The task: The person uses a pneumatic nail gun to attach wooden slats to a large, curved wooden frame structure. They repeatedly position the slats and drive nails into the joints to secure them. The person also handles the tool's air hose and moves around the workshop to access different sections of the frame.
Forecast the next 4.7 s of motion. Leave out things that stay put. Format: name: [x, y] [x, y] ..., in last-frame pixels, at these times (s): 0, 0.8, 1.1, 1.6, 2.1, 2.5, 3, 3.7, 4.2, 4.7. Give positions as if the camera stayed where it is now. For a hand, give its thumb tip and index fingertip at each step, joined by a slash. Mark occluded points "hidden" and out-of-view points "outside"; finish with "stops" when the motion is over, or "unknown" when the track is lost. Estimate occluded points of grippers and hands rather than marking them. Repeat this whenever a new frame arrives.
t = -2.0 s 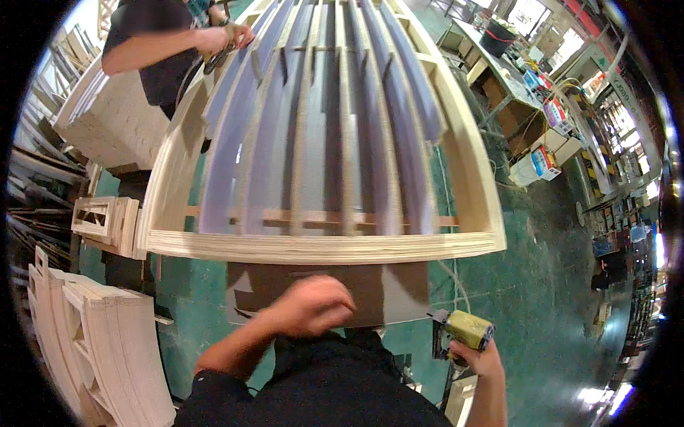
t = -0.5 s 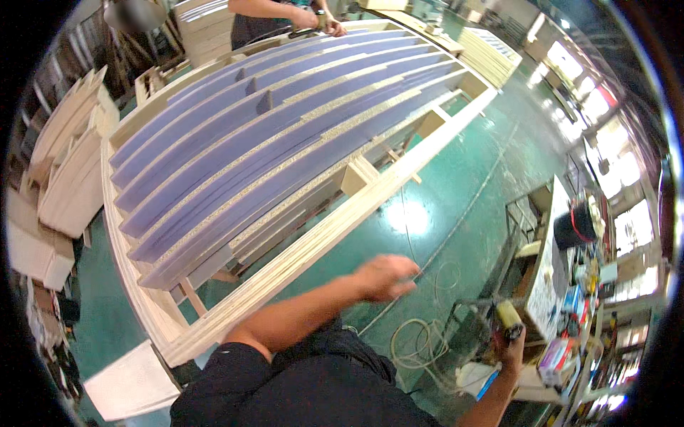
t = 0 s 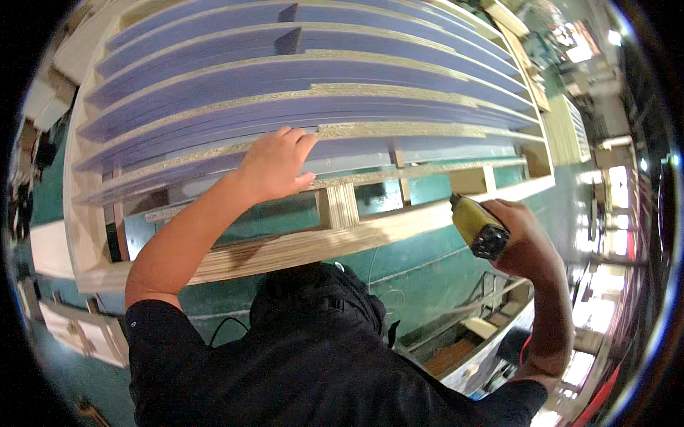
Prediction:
yellow pneumatic nail gun: [478, 226] [383, 120] [367, 122] [366, 118] [429, 123] [504, 141] [500, 139] [498, 134] [488, 104] [485, 101]
white air hose: [344, 342] [482, 159] [453, 148] [448, 147] [502, 154] [541, 184] [546, 167] [543, 162] [542, 147] [540, 146]
left hand: [309, 179]/[312, 143] [323, 149]/[317, 127] [323, 153]/[317, 140] [323, 150]/[318, 137] [319, 152]/[312, 134] [441, 150]/[434, 132] [456, 149]/[454, 138] [460, 147]/[455, 137] [451, 115]/[441, 106] [444, 115]/[441, 105]
right hand: [484, 245]/[479, 217] [400, 133]/[380, 120] [385, 135]/[366, 123] [383, 131]/[365, 121] [444, 134]/[426, 119] [515, 150]/[503, 133] [512, 152]/[495, 132] [511, 146]/[494, 126] [500, 112]/[485, 100] [497, 111]/[486, 99]

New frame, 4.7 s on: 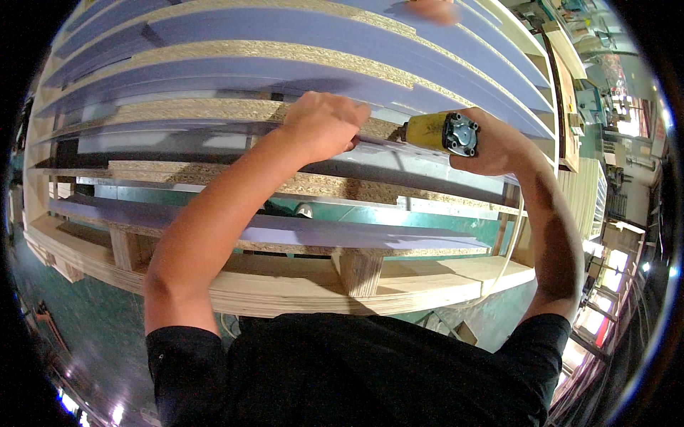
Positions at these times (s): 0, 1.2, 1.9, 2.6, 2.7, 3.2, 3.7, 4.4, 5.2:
yellow pneumatic nail gun: [439, 131] [177, 80] [151, 83] [164, 79] [175, 78] [372, 242] [443, 138] [439, 134] [413, 369]
white air hose: [509, 256] [275, 251] [196, 213] [225, 218] [261, 223] [443, 347] [498, 310] [508, 243] [379, 345]
left hand: [351, 138]/[351, 119] [147, 122]/[152, 96] [163, 118]/[167, 92] [161, 120]/[163, 94] [160, 120]/[162, 94] [167, 118]/[159, 99] [359, 135]/[362, 106] [363, 140]/[369, 116] [350, 136]/[378, 121]
right hand: [455, 158]/[444, 128] [182, 109]/[193, 82] [153, 113]/[159, 94] [165, 108]/[174, 84] [178, 110]/[187, 77] [387, 275]/[371, 240] [455, 169]/[445, 140] [454, 162]/[447, 124] [399, 372]/[405, 364]

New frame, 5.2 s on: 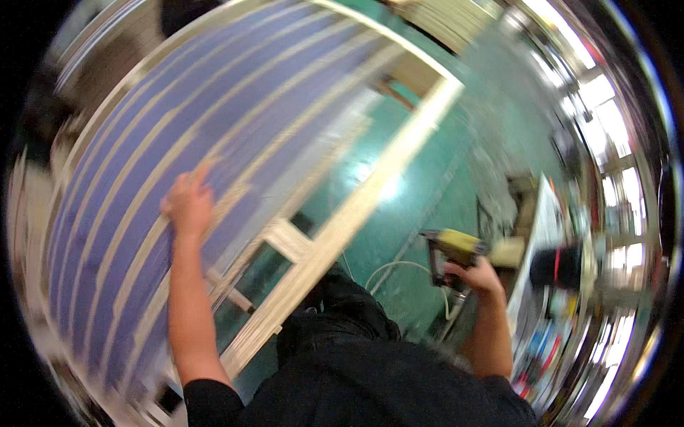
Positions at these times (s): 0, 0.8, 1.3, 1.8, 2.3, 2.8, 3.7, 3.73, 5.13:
yellow pneumatic nail gun: [453, 250] [476, 366] [491, 348] [497, 345] [492, 331] [483, 309] [195, 96] [193, 97] [194, 114]
white air hose: [401, 267] [408, 383] [407, 369] hidden hidden hidden [290, 79] [291, 81] [316, 94]
left hand: [203, 191]/[204, 167] [331, 251]/[332, 238] [329, 360]/[324, 359] [355, 361]/[351, 362] [309, 388]/[304, 392] [344, 342]/[339, 338] [168, 184]/[157, 172] [169, 183]/[158, 171] [115, 283]/[101, 270]
right hand: [443, 265]/[444, 254] [468, 368]/[477, 369] [485, 351]/[498, 351] [481, 347]/[489, 340] [439, 332]/[442, 323] [479, 302]/[473, 310] [212, 90]/[195, 89] [212, 93]/[197, 92] [211, 113]/[199, 109]

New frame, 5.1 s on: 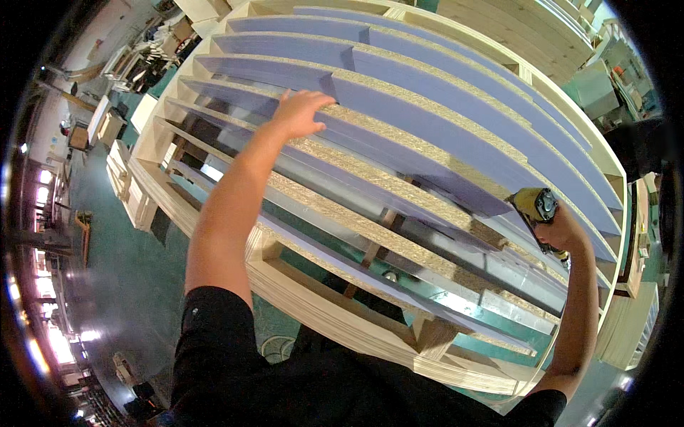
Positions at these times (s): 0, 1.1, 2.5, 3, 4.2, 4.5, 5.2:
yellow pneumatic nail gun: [532, 207] [359, 97] [473, 386] outside outside hidden hidden
white air hose: [554, 339] [445, 233] hidden [386, 396] [284, 364] hidden hidden
left hand: [326, 126]/[334, 102] [331, 123]/[332, 106] [341, 115]/[339, 112] [326, 108]/[323, 100] [216, 293]/[217, 292] [205, 303]/[206, 303] [147, 251]/[149, 253]
right hand: [537, 232]/[536, 208] [362, 117]/[363, 105] [461, 385]/[480, 377] [448, 421]/[453, 422] outside [306, 405]/[314, 409] [182, 219]/[184, 217]

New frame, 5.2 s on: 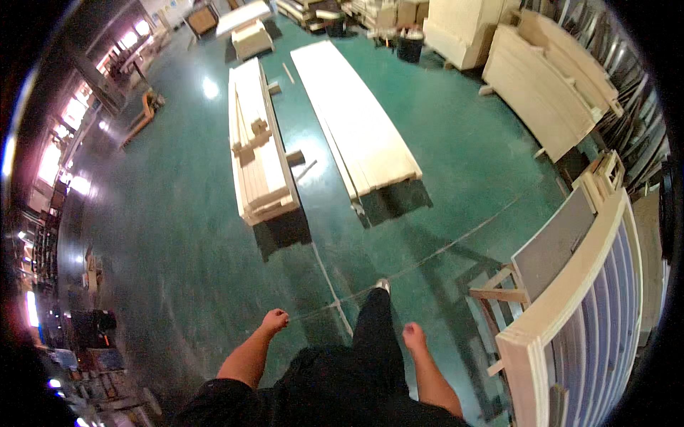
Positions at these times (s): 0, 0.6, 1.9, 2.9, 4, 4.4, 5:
long curved plywood strip: hidden [397, 140] [395, 128] [402, 124] hidden hidden hidden
long curved plywood strip: hidden hidden [398, 142] [381, 142] [644, 220] [591, 395] [553, 425]
left hand: [287, 314]/[287, 316] [330, 260]/[332, 264] [365, 176]/[366, 179] [388, 143]/[403, 152] [504, 163]/[518, 157] [548, 256]/[552, 254] [564, 388]/[579, 375]
right hand: [403, 331]/[405, 327] [411, 192]/[423, 185] [414, 171]/[423, 163] [425, 269]/[447, 254] unknown

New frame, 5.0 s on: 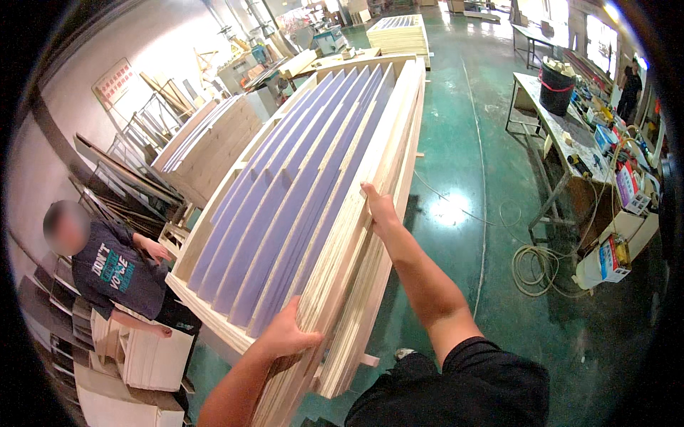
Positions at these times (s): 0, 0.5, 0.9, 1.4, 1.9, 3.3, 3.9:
long curved plywood strip: [353, 219] [360, 178] [291, 184] [203, 251] [244, 247] [182, 202] [182, 202]
long curved plywood strip: [369, 224] [386, 216] [369, 287] [369, 287] [369, 287] [388, 219] [394, 198]
left hand: [324, 334]/[306, 297] [348, 306]/[331, 279] [271, 294]/[258, 261] [207, 294]/[189, 285] [225, 339]/[215, 328] [322, 423]/[287, 422] [343, 390]/[304, 394]
right hand: [370, 182]/[372, 191] [380, 181]/[402, 171] [326, 157]/[339, 151] [254, 189]/[258, 185] [259, 204]/[265, 203] [387, 281]/[358, 270] [402, 238]/[376, 231]

